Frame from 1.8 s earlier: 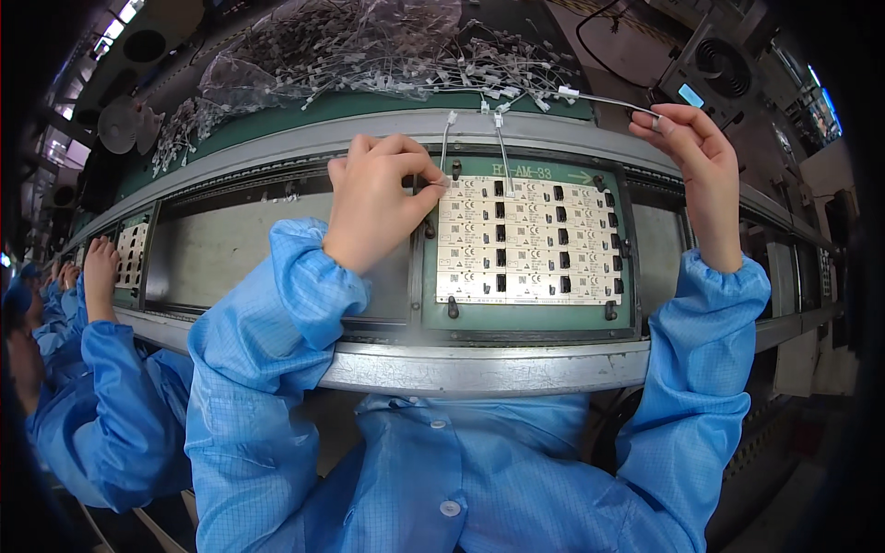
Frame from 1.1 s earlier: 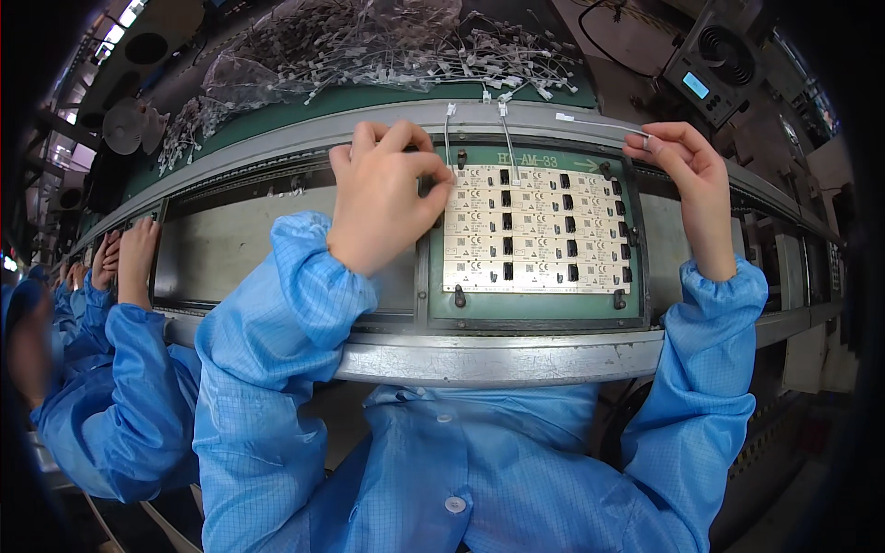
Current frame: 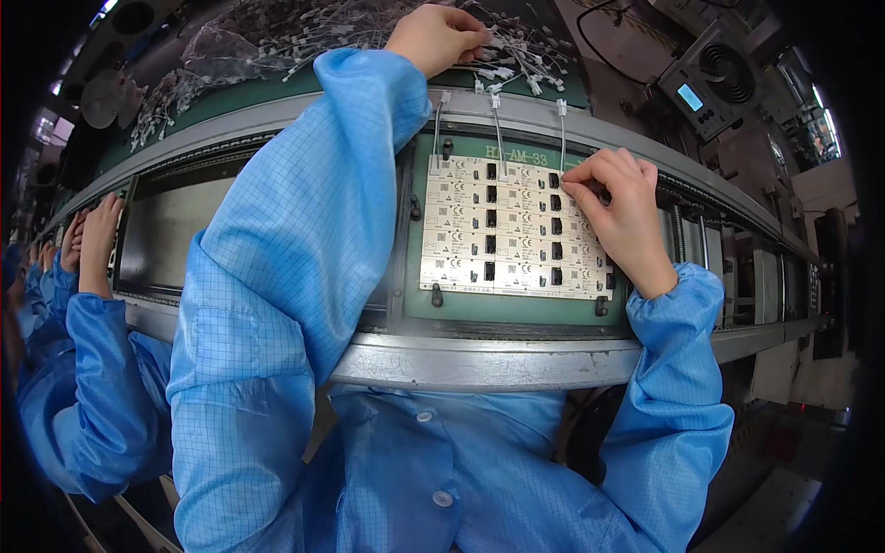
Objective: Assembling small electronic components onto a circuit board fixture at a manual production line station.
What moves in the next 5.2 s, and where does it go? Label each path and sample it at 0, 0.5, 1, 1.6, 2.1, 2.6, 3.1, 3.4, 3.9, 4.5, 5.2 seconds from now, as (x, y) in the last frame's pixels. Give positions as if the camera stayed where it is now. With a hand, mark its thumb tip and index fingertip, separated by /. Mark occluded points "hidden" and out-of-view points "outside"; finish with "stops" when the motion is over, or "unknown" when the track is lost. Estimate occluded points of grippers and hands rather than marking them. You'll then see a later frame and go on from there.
white connector wire: (492, 44) (467, 81) (432, 138) (427, 134) (421, 144) (427, 142) (433, 142) (434, 141) (441, 150) stops
white connector wire: hidden hidden hidden (532, 3) (575, 77) (551, 110) (537, 112) (544, 110) (526, 141) (509, 153) (525, 156)
white connector wire: hidden hidden hidden hidden hidden hidden hidden hidden hidden (433, 69) (455, 70)
left hand: (483, 39)/(483, 39) outside (421, 181)/(423, 176) (421, 184)/(426, 179) (426, 189)/(424, 187) (423, 183)/(418, 175) (421, 181)/(422, 173) (423, 192)/(425, 190) (436, 115)/(446, 100) (388, 68)/(402, 61) (401, 61)/(403, 53)
right hand: (573, 187)/(577, 185) (576, 191)/(578, 189) (561, 99)/(556, 90) (577, 5)/(572, 0) (613, 98)/(604, 83) (587, 119)/(592, 115) (585, 125)/(586, 120) (584, 131)/(577, 120) (558, 171)/(556, 164) (533, 200)/(533, 193) (515, 198)/(519, 195)

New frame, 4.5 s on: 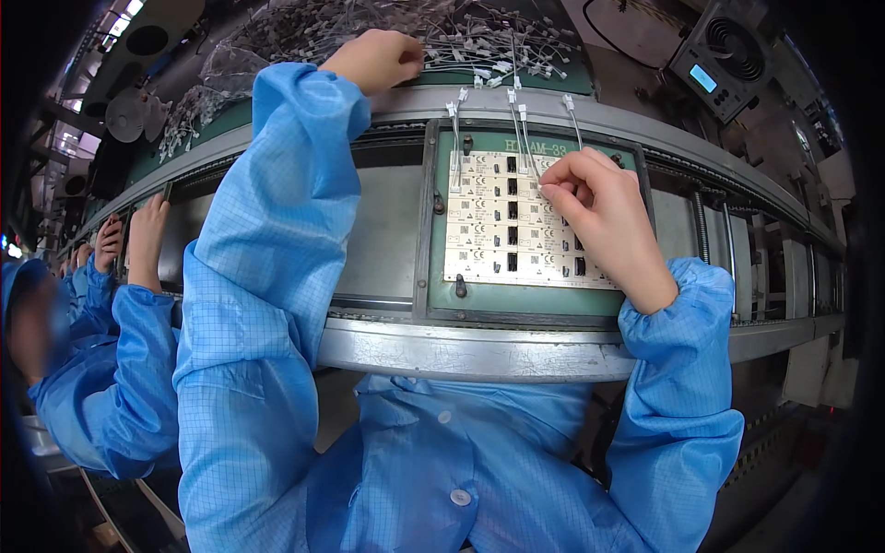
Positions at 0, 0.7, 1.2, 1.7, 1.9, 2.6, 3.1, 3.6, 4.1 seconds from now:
white connector wire: (451, 66) (468, 67) (432, 113) (448, 159) (452, 157) (464, 154) (465, 158) (460, 175) (460, 175)
white connector wire: hidden hidden hidden hidden (496, 27) hidden hidden (650, 99) (596, 170)
left hand: (406, 69)/(419, 61) (415, 62)/(417, 54) (437, 141)/(427, 129) (460, 229)/(468, 220) (452, 227)/(454, 223) (454, 209)/(459, 200) (444, 205)/(446, 196) (451, 226)/(454, 207) (416, 68)/(421, 63)
right hand: (553, 191)/(553, 184) (536, 190)/(540, 186) (544, 193)/(546, 193) (539, 85)/(536, 72) (517, 33)/(524, 24) outside (668, 33)/(662, 28) (691, 140)/(679, 124) (624, 211)/(622, 195)

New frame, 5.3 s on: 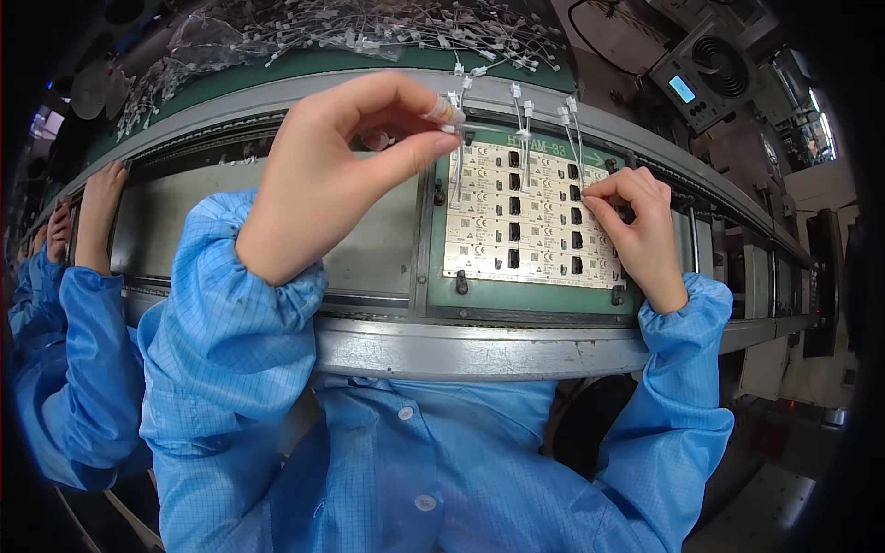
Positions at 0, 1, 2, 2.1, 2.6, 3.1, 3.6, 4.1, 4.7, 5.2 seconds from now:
white connector wire: (455, 119) (468, 138) (442, 182) (445, 171) (459, 183) (458, 178) (460, 187) stops
white connector wire: hidden hidden hidden (558, 69) (592, 17) (635, 134) (625, 102) (617, 92) (572, 117) (557, 130)
left hand: (441, 138)/(442, 121) (431, 173)/(442, 161) (412, 243)/(432, 236) (419, 236)/(439, 228) (441, 241)/(450, 230) (432, 236)/(435, 227) (464, 112)/(467, 102) (479, 24)/(497, 16) (468, 22)/(486, 18) (529, 34)/(521, 26)
right hand: (595, 203)/(597, 199) (627, 230)/(598, 206) (602, 100)/(606, 87) (582, 87)/(589, 81) (618, 46)/(615, 34) (669, 115)/(658, 105) (677, 130)/(653, 111) (642, 144)/(633, 132) (596, 162)/(593, 152) (581, 169)/(581, 154)

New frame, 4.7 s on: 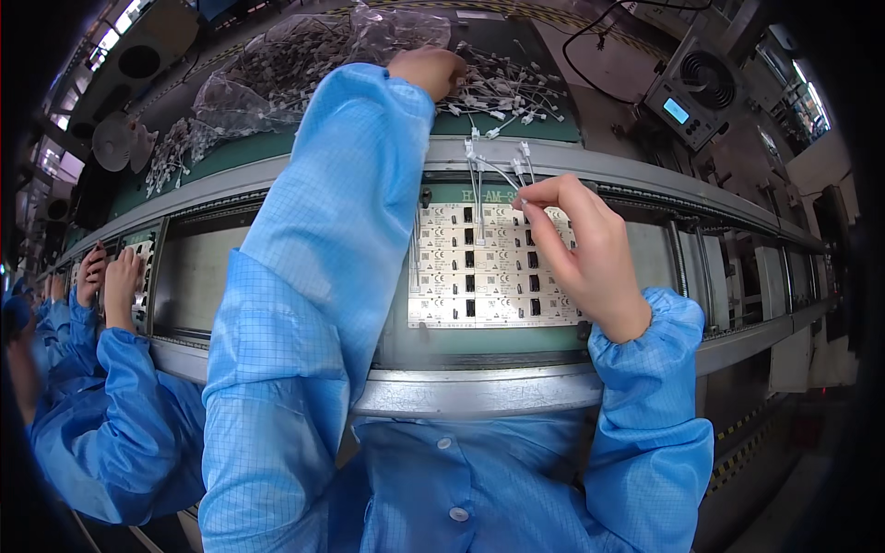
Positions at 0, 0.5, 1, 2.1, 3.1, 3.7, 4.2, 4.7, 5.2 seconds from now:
white connector wire: (499, 170) (489, 184) (493, 164) (471, 219) (479, 221) stops
white connector wire: hidden (487, 82) hidden (368, 167) (409, 233) (406, 254) (410, 257) (410, 258) (412, 266)
white connector wire: hidden hidden hidden hidden hidden (506, 119) (511, 119) (465, 155) (512, 125)
left hand: (438, 81)/(456, 74) (486, 86)/(484, 77) outside (391, 231)/(397, 205) (402, 300)/(406, 294) (405, 312)/(406, 306) stops
right hand: (535, 207)/(531, 198) (523, 216)/(520, 202) (520, 218)/(520, 206) (498, 272)/(494, 265) (476, 110)/(476, 106) (525, 116)/(531, 110) (553, 114)/(547, 110) (480, 126)/(470, 116) (552, 123)/(551, 119)

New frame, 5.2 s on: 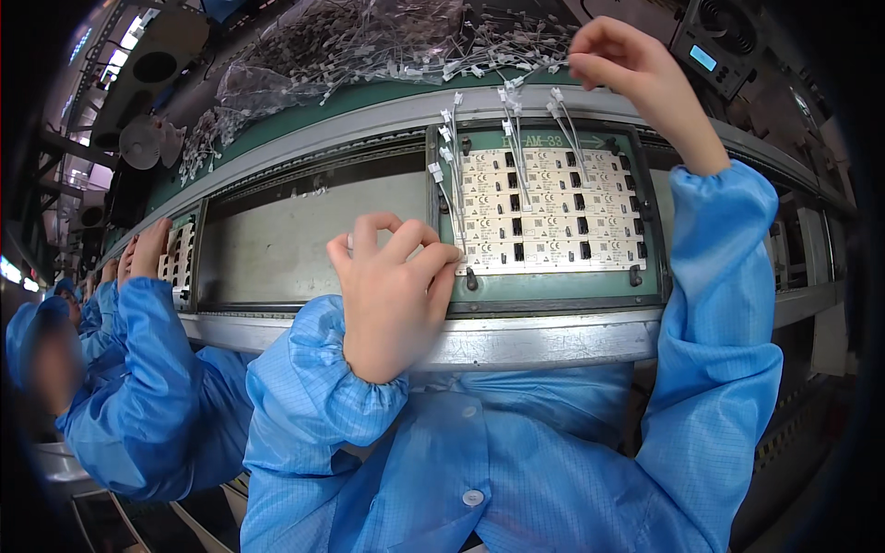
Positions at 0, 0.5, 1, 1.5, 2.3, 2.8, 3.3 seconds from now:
white connector wire: (536, 69) (591, 107) (599, 94) (616, 130) (610, 129) (570, 146) (575, 159)
white connector wire: hidden hidden hidden hidden (450, 59) (460, 54) (488, 5)
left hand: (444, 266)/(448, 259) (447, 253)/(450, 251) (445, 270)/(446, 267) (452, 83)/(477, 68) (426, 70)/(425, 49) (433, 52)/(426, 43) outside
right hand: (574, 63)/(573, 61) (628, 85)/(614, 84) (645, 85)/(626, 77) (662, 147)/(652, 133) (657, 156)/(646, 142) (613, 184)/(616, 179) (597, 205)/(602, 204)

